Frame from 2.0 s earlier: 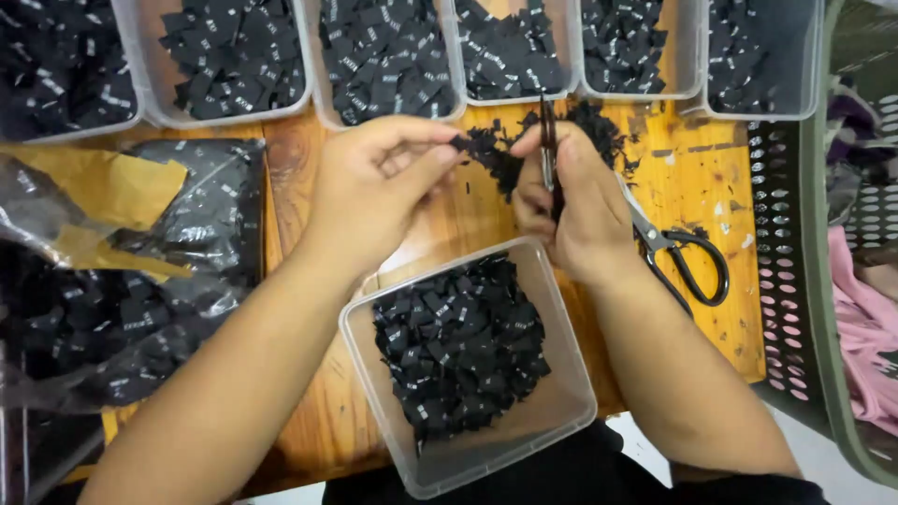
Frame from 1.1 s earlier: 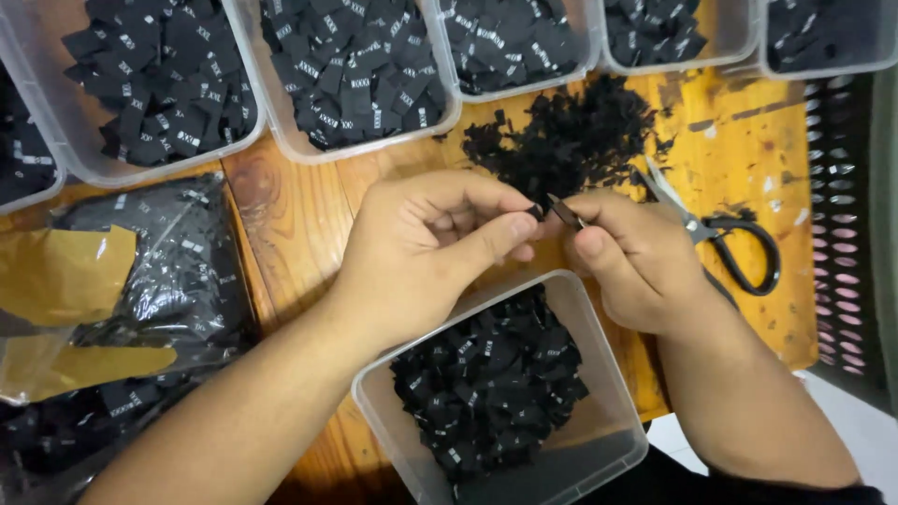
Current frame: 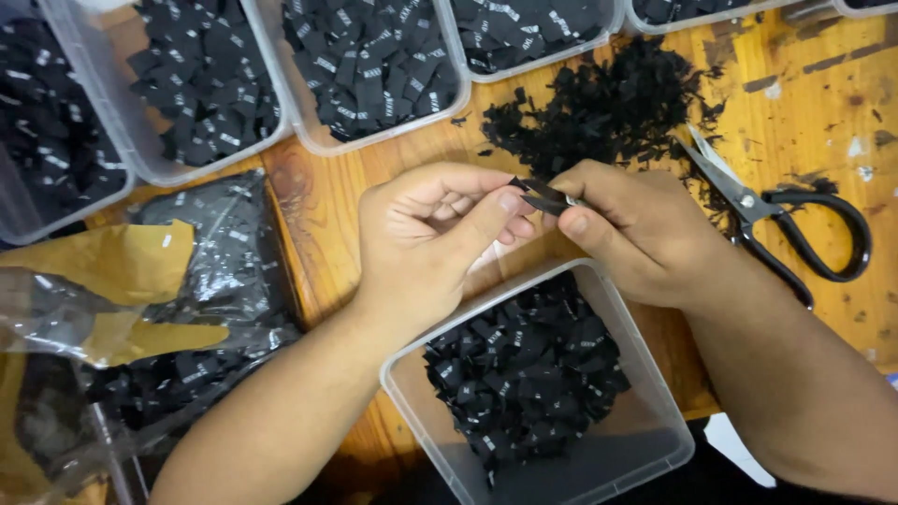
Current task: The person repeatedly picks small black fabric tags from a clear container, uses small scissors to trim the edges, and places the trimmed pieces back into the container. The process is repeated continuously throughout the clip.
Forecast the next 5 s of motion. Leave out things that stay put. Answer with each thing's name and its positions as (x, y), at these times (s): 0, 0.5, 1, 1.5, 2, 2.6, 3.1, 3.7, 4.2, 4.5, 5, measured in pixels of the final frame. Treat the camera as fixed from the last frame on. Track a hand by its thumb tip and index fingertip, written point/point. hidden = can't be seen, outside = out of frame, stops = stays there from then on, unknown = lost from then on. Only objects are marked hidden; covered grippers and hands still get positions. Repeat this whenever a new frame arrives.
left hand: (512, 204)/(511, 190) (520, 213)/(517, 197) (525, 216)/(525, 205) (526, 217)/(523, 207) (528, 217)/(523, 211) (526, 212)/(521, 207) (531, 213)/(529, 210) (523, 207)/(525, 196) (522, 213)/(527, 198) stops
right hand: (569, 217)/(546, 212) (568, 220)/(546, 215) (564, 226)/(544, 221) (562, 228)/(544, 222) (564, 225)/(543, 220) (560, 219)/(554, 231) (559, 220)/(562, 239) (569, 223)/(563, 226) stops

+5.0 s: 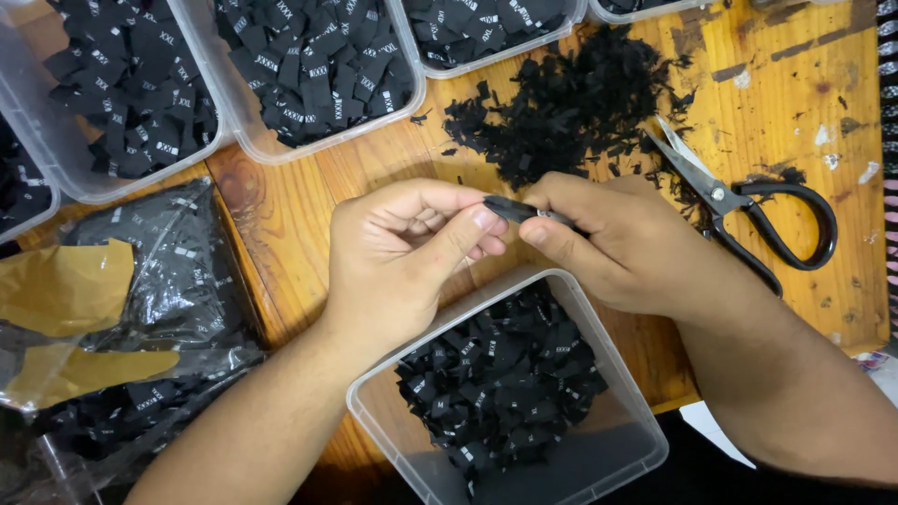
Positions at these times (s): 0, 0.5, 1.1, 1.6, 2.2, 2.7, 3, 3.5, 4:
small black thread snips: (535, 215) (531, 215) (535, 211) (534, 212) (567, 186) (604, 167) (580, 177) (598, 154) (583, 173)
small black fabric tag: (490, 202) (489, 204) (492, 201) (491, 202) (486, 188) (495, 198) (500, 194) (511, 184) (511, 191)
left hand: (490, 220)/(487, 205) (488, 220)/(486, 214) (489, 216)/(489, 208) (486, 219)/(486, 209) (481, 199)/(494, 177) (494, 218)/(505, 184) (494, 210)/(501, 183) (491, 207)/(505, 180) (513, 231)/(514, 171)
right hand: (531, 229)/(527, 233) (528, 229)/(541, 237) (531, 225)/(523, 225) (532, 229)/(533, 228) (585, 182)/(559, 222) (574, 181)/(564, 156) (523, 202)/(540, 186) (540, 168)/(549, 184) (528, 187)/(535, 189)

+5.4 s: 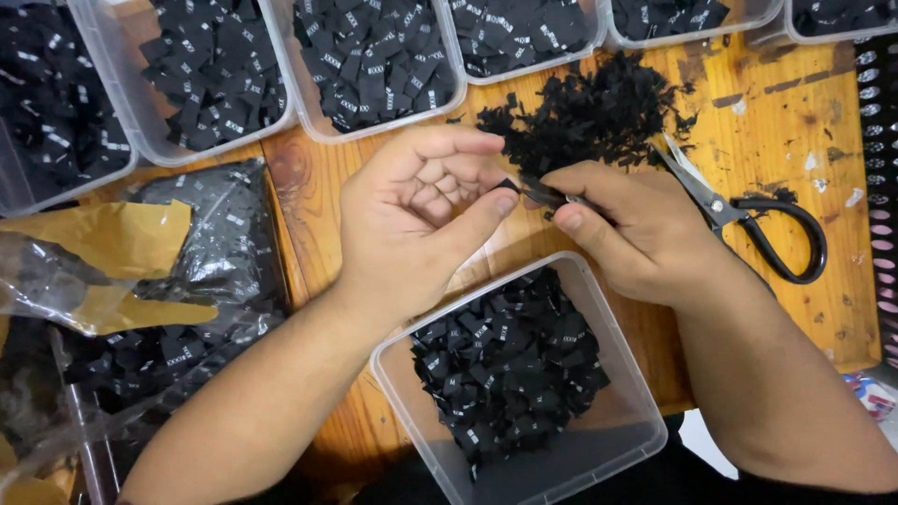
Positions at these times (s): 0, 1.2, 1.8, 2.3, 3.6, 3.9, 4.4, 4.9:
small black thread snips: (561, 199) (554, 203) (559, 203) (556, 202) (585, 182) (619, 180) (641, 182) (636, 189)
small black fabric tag: (508, 187) (512, 189) (503, 186) (503, 184) (511, 184) (510, 197) (433, 176) hidden
left hand: (514, 196)/(495, 147) (505, 191)/(482, 152) (506, 195)/(486, 152) (503, 195)/(486, 150) (509, 194)/(508, 134) (506, 195)/(511, 177) (400, 168)/(432, 135) (29, 93)/(34, 76)
right hand: (565, 214)/(538, 196) (559, 216)/(536, 197) (558, 217)/(528, 196) (554, 218)/(528, 191) (603, 190)/(560, 176) (641, 193)/(581, 178) (660, 197)/(600, 173) (650, 202)/(599, 171)

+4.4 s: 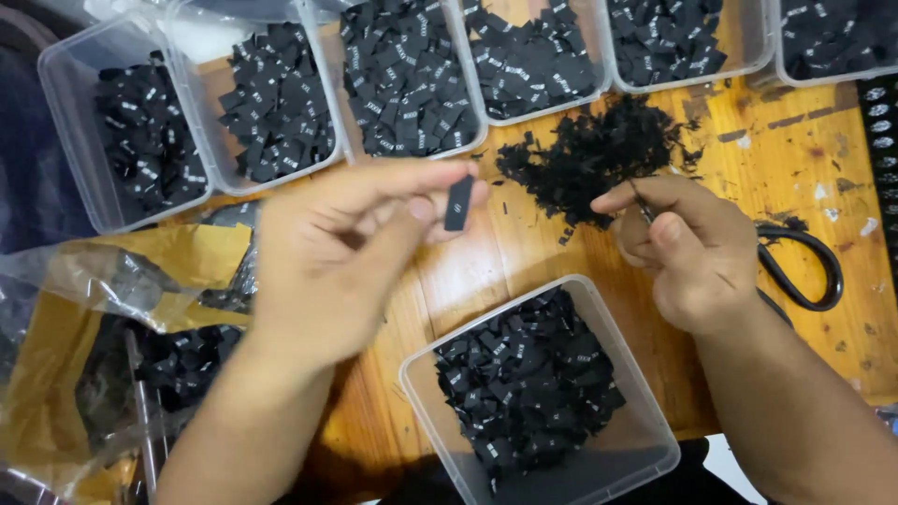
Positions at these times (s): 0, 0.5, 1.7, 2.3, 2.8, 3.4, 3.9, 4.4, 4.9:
small black thread snips: (645, 209) (642, 216) (642, 223) (643, 222) (645, 280) (656, 289) (650, 296) (649, 272) (590, 191)
small black fabric tag: hidden hidden hidden hidden hidden (588, 325) (579, 300) (523, 303) (507, 206)
left hand: (430, 195)/(457, 170) (134, 134)/(139, 120) (458, 375)/(479, 393) (470, 361)/(485, 383) (578, 319)/(580, 323) (560, 292)/(586, 293) (577, 330)/(591, 273) (541, 306)/(541, 243) (507, 209)/(494, 158)
right hand: (661, 223)/(609, 201) (653, 227)/(609, 199) (585, 228)/(595, 202) (586, 243)/(590, 199) (607, 321)/(581, 296) (613, 337)/(593, 310) (579, 319)/(589, 311) (646, 304)/(599, 249) (597, 199)/(558, 195)

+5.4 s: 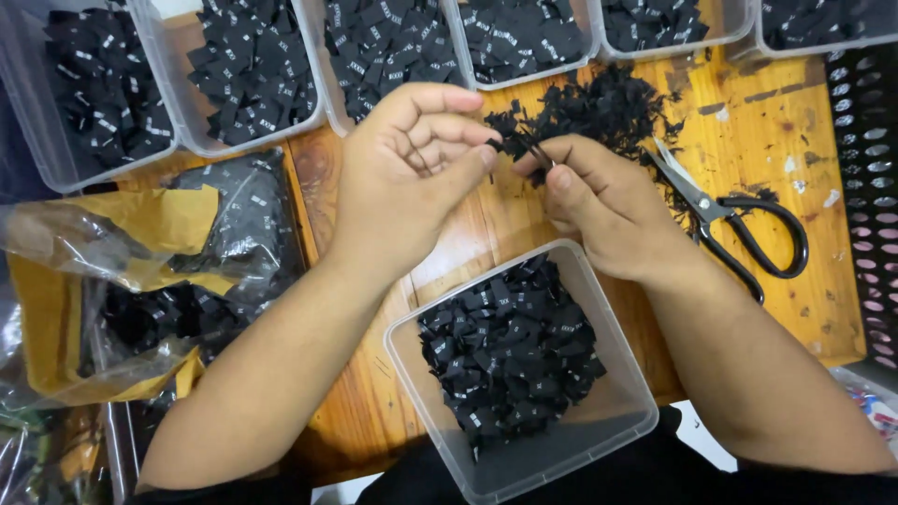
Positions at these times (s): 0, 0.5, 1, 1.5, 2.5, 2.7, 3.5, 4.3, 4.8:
small black thread snips: (543, 160) (537, 169) (537, 173) (537, 173) (540, 174) (540, 175) (537, 177) (531, 180) (530, 184)
small black fabric tag: (494, 144) (498, 146) (496, 152) (500, 151) (509, 154) (508, 153) (505, 158) (504, 163) (509, 169)
left hand: (493, 152)/(479, 103) (498, 148)/(480, 109) (494, 154)/(479, 121) (498, 156)/(483, 119) (507, 163)/(488, 122) (504, 160)/(488, 122) (502, 161)/(486, 124) (499, 166)/(488, 130) (510, 175)/(496, 138)
right hand: (553, 175)/(518, 176) (540, 187)/(525, 189) (532, 190)/(512, 180) (534, 188)/(521, 188) (537, 189)/(527, 190) (536, 188)/(527, 191) (535, 188)/(537, 199) (532, 193)/(539, 205) (536, 195)/(542, 213)

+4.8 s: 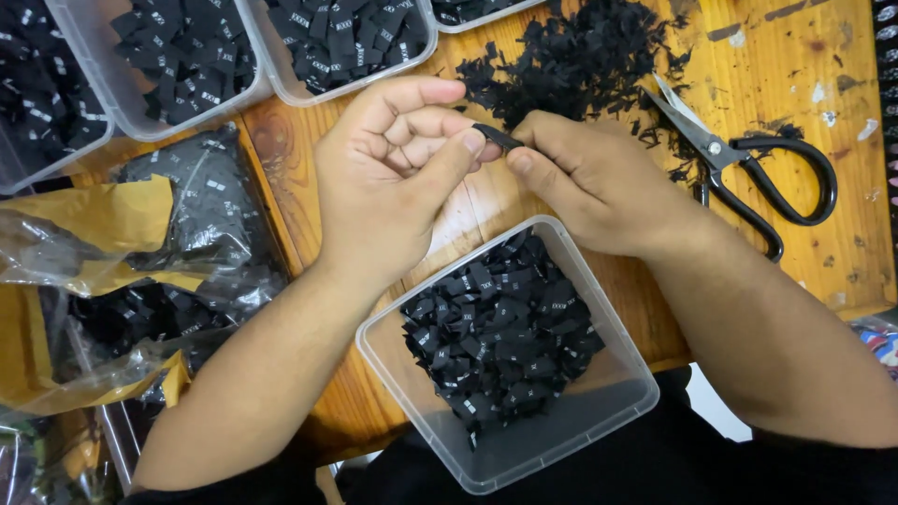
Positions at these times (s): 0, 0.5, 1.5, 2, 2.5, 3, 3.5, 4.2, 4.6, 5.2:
small black thread snips: (511, 143) (515, 135) (520, 148) (512, 141) (552, 143) (557, 125) (563, 135) (579, 130) (580, 143) (561, 124)
small black fabric tag: (478, 129) (479, 128) (480, 134) (476, 128) (488, 122) (472, 120) (494, 149) (510, 159) (500, 165) (481, 120)
left hand: (480, 136)/(460, 93) (478, 136)/(455, 94) (481, 139)/(459, 98) (476, 135)/(454, 93) (489, 140)/(482, 110) (469, 125)/(456, 90) (496, 163)/(498, 83) (505, 175)/(497, 154) (517, 185)/(514, 149) (477, 144)/(484, 98)
right hand: (517, 156)/(526, 176) (531, 151)/(531, 172) (519, 166)/(524, 172) (522, 159)/(526, 174) (493, 181)/(496, 149) (499, 159)/(497, 143) (514, 168)/(529, 175) (532, 160)/(527, 158) (527, 166)/(533, 167) (546, 134)/(523, 141)

